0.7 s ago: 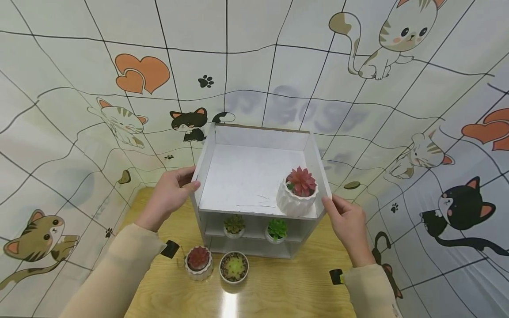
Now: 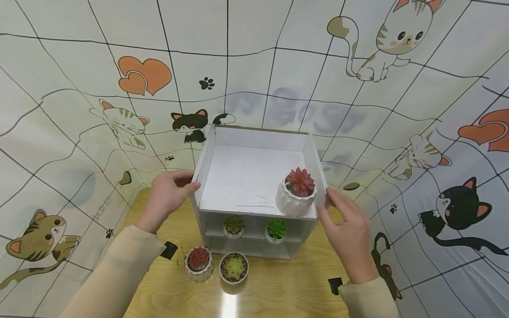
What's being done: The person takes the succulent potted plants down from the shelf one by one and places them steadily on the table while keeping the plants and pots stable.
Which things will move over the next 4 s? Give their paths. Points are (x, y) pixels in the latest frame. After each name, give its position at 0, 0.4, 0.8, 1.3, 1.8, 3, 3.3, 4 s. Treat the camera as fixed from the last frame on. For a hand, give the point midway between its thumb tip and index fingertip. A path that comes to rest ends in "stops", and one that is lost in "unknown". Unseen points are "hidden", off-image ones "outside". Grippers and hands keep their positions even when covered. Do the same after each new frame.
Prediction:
red succulent in white ribbed pot: (297, 193) (297, 193) (298, 193) (298, 191) (295, 191) (295, 198) (297, 205) (295, 217)
right hand: (326, 197) (315, 199) (309, 197) (305, 190) (301, 190) (299, 201) (301, 207) (298, 219)

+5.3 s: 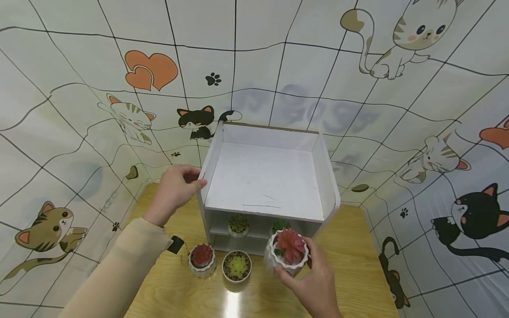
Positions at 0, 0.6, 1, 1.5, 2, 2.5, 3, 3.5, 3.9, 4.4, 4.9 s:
red succulent in white ribbed pot: (287, 251) (287, 257) (286, 260) (284, 262) (283, 264) (281, 266) (278, 267) (276, 267) (275, 267) (272, 267) (270, 267)
right hand: (291, 254) (291, 258) (290, 261) (289, 263) (288, 265) (286, 268) (282, 269) (281, 269) (280, 269) (277, 268) (275, 270)

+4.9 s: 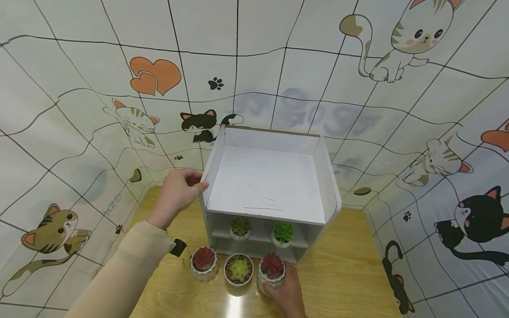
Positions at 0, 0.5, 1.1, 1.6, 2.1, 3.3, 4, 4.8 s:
right hand: (276, 273) (276, 274) (275, 275) (275, 276) (277, 278) (310, 255) (327, 235) (342, 217)

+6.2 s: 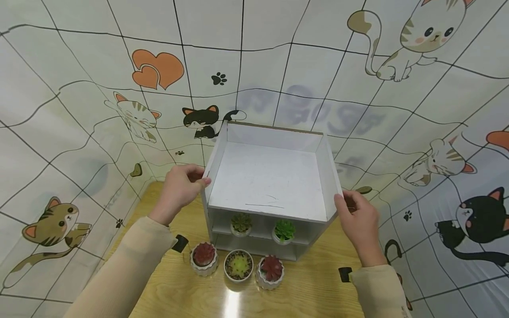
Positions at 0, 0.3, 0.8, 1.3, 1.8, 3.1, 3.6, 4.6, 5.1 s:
left hand: (211, 177) (213, 178) (211, 183) (210, 203) (214, 214) (236, 224) (240, 226) (244, 223) (244, 224)

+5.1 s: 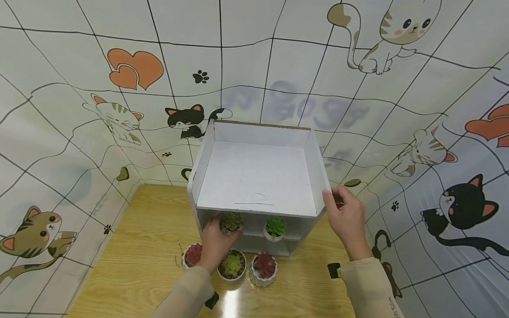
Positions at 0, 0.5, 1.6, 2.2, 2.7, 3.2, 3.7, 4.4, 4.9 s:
olive-green succulent in small white pot: (231, 223) (231, 224) (224, 231) (218, 237) (213, 243) (210, 249) (208, 256) (205, 265) (205, 271)
left hand: (235, 223) (235, 223) (229, 231) (223, 237) (219, 243) (217, 250) (214, 257) (212, 267) (211, 272)

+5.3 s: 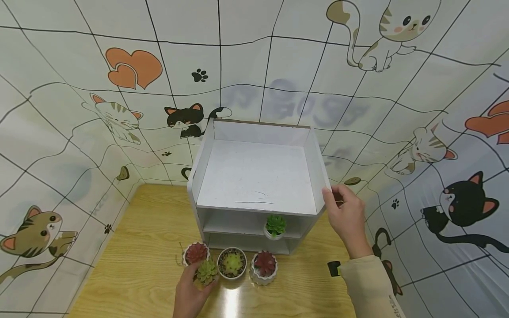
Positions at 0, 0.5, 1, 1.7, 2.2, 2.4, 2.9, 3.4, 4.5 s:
left hand: (213, 274) (213, 279) (212, 282) (213, 284) (213, 285) (213, 285) (211, 285) (211, 285) (205, 267)

